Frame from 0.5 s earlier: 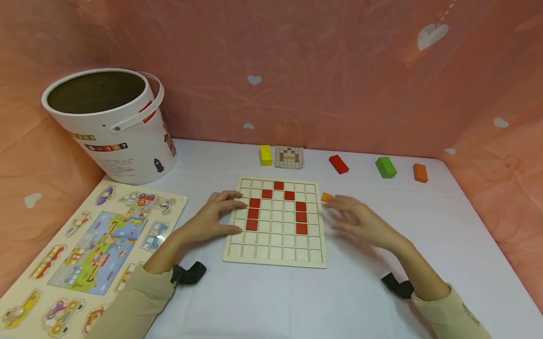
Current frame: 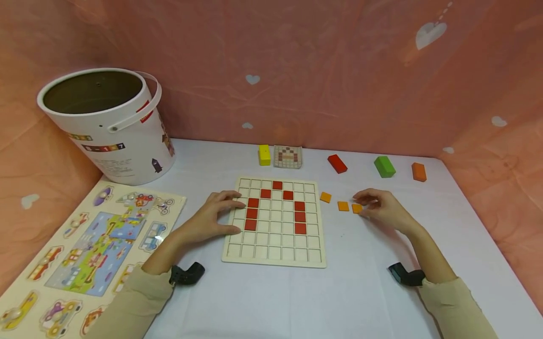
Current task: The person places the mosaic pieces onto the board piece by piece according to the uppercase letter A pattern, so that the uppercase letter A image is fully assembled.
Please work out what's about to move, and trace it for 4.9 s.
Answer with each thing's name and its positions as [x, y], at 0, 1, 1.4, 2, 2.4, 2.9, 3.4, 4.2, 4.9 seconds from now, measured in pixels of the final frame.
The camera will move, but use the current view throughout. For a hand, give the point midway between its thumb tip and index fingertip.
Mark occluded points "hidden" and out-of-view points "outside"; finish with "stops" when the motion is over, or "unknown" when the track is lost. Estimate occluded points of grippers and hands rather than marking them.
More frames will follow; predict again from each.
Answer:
orange square mosaic tile: [357, 208] [300, 201] [265, 211] stops
orange square mosaic tile: [326, 197] [326, 197] [326, 197] [326, 197] [326, 197] [325, 197] [322, 191] [275, 212] [276, 215]
right hand: [354, 205] [298, 198] [261, 208] [269, 202] [314, 190] [320, 195] [315, 191] [270, 210] [272, 209]

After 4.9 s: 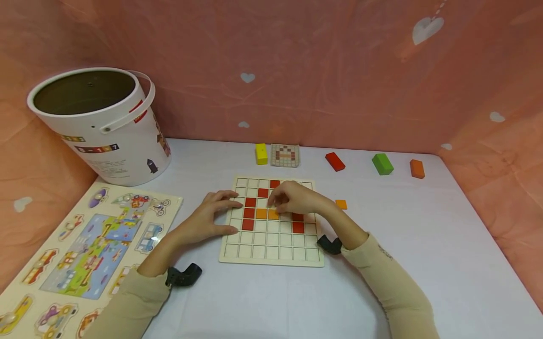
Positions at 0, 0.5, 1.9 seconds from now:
orange square mosaic tile: [341, 204] hidden [300, 198]
right hand: [269, 209] [315, 199] [300, 198]

